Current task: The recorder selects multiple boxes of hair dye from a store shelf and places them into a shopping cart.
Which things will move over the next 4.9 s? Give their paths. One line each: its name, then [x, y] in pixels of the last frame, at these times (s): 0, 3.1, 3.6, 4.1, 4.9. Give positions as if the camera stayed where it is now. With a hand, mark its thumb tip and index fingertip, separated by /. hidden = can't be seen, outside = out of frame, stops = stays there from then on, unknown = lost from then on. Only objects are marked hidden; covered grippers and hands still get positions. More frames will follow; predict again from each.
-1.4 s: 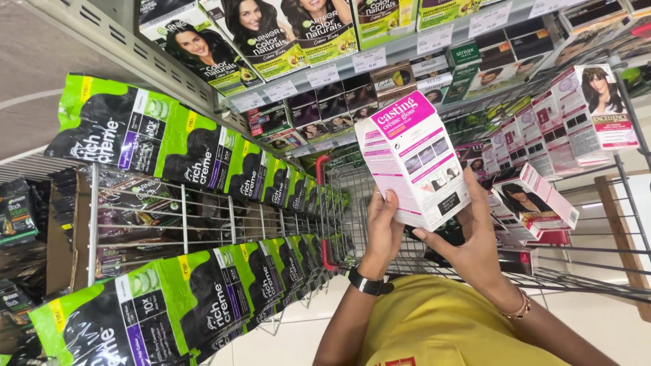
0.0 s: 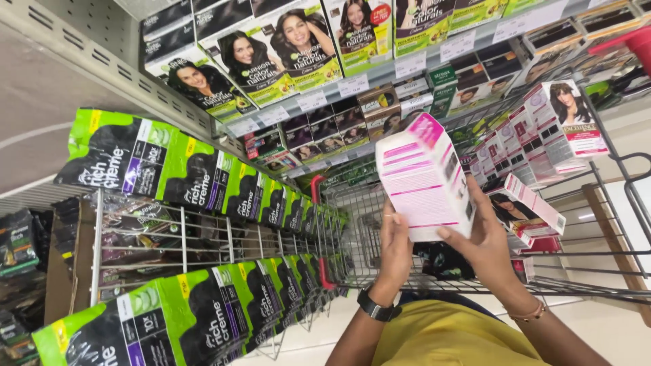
Casting Creme Gloss 316 hair dye box: [425, 179] hidden hidden [595, 124] outside

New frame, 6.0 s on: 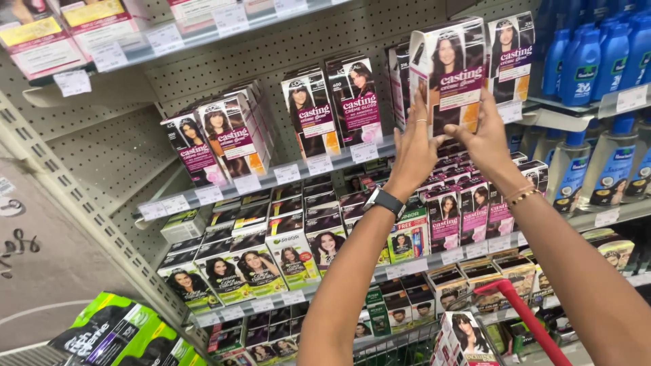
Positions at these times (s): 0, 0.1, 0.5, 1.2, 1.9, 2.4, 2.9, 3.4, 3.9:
Casting Creme Gloss 316 hair dye box: [448, 79] [445, 77] [430, 73] [420, 73] [417, 78] [417, 90] hidden hidden hidden
left hand: [442, 136]/[416, 91] [438, 132]/[411, 89] [427, 129]/[399, 89] [420, 122]/[400, 112] [413, 140]/[413, 110] [411, 152]/[408, 121] [379, 287]/[370, 257] outside outside
right hand: [446, 129]/[465, 85] [441, 127]/[460, 83] [431, 121]/[451, 78] [424, 116]/[436, 81] [431, 123]/[422, 101] [428, 138]/[421, 117] [386, 276]/[379, 260] outside outside

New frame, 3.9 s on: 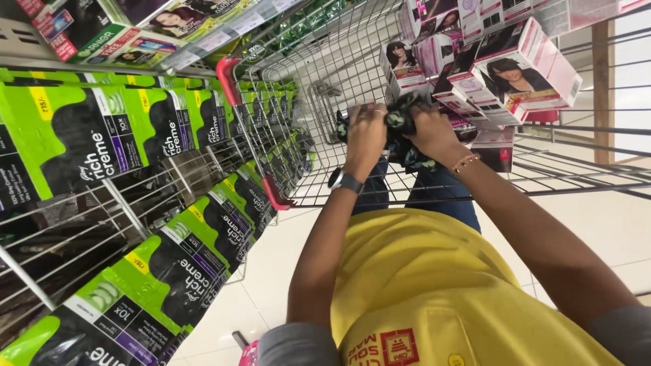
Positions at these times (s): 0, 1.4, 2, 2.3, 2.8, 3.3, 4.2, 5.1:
black floral cloth: [399, 127] [397, 156] [356, 143] [356, 143] [356, 143] [356, 143] [377, 170] [350, 182]
pair of pink Excellence hair dye boxes: [517, 73] [517, 73] [509, 70] [430, 86] [309, 77] [319, 84] stops
dark-topped pink hair dye box: [492, 153] [492, 153] [492, 153] [492, 153] [492, 153] [492, 153] [492, 153] [449, 153]
left hand: [380, 122]/[383, 109] [426, 126]/[418, 92] [466, 109]/[469, 41] [406, 121]/[388, 67] [302, 113]/[269, 82] [295, 133]/[276, 113] [383, 170]/[381, 167] [337, 190]/[333, 168]
right hand: [405, 137]/[410, 110] [443, 149]/[456, 126] [521, 115]/[562, 60] [460, 114]/[464, 68] [340, 98]/[330, 47] [351, 95]/[345, 54] [385, 195]/[382, 137] [449, 170]/[460, 157]

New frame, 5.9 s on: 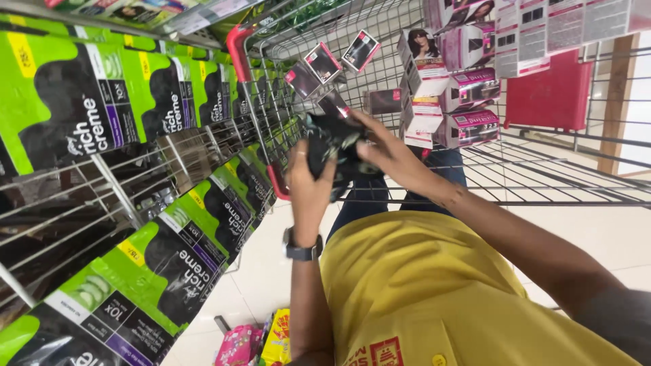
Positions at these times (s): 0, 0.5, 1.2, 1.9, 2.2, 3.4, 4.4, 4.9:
black floral cloth: [338, 147] [526, 127] [505, 134] stops
three pink Excellence hair dye boxes: [620, 15] [620, 15] [620, 15] [630, 22] [604, 47] [362, 126] [354, 118] [358, 125]
left hand: [335, 158]/[321, 140] [483, 136]/[479, 108] [611, 20]/outside outside/[616, 2] [604, 99]/outside [364, 163]/[338, 115] [351, 151]/[326, 110] [350, 154]/[330, 126]
right hand: [354, 152]/[351, 115] [529, 145]/[547, 85] outside outside [639, 65]/[610, 40] [364, 174]/[359, 114] [362, 158]/[363, 101] [375, 151]/[372, 129]

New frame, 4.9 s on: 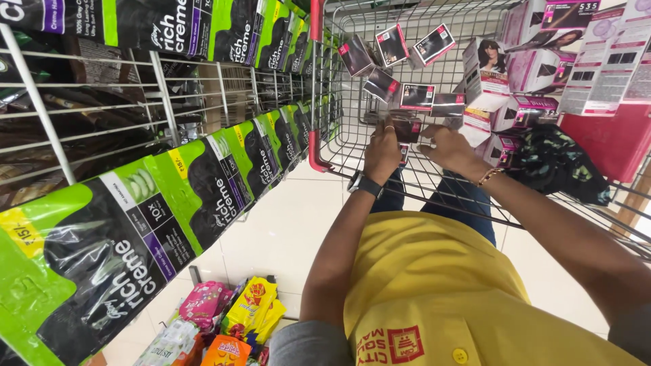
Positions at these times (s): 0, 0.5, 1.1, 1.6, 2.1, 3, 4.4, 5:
black floral cloth: [554, 163] [554, 163] [554, 163] [554, 163] [554, 163] [554, 163] [515, 186] [450, 140]
three pink Excellence hair dye boxes: [407, 124] [398, 141] stops
three Excellence hair dye boxes with yellow label: [608, 63] [608, 63] [608, 63] outside [602, 55] [309, 136] [313, 143] [313, 143]
left hand: [395, 147]/[386, 114] [448, 128]/[456, 101] [611, 59]/[574, 53] [640, 43]/[597, 40] [573, 105]/[542, 30] [366, 191]/[329, 168] [480, 178]/[484, 163] [431, 128]/[440, 119]
right hand: [420, 151]/[423, 130] [453, 139]/[456, 115] outside outside/[605, 100] [593, 117]/[537, 102] [347, 103]/[338, 112] [505, 176]/[500, 166] [452, 188]/[440, 183]

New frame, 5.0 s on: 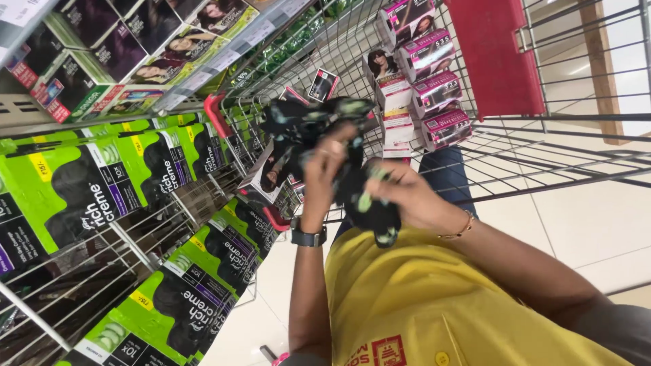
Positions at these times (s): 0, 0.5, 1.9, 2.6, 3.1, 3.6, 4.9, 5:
black floral cloth: [336, 158] [380, 148] [408, 114] [398, 145] stops
Casting Creme Gloss 323 hair dye box: [445, 130] [445, 130] [392, 146] [392, 116] [387, 95] [379, 99] [317, 182] [309, 184]
left hand: [333, 146]/[336, 132] [380, 169]/[381, 150] [401, 163]/[379, 122] [403, 187]/[319, 110] [407, 174]/[333, 113] [415, 205]/[321, 122] [312, 322]/[172, 262] [307, 338]/[161, 271]
right hand: [368, 192]/[360, 191] [402, 174]/[405, 145] [403, 138]/[402, 117] [429, 102]/[406, 101] [426, 92]/[411, 79] [433, 143]/[414, 72] [346, 224]/[349, 171] [342, 224]/[347, 163]

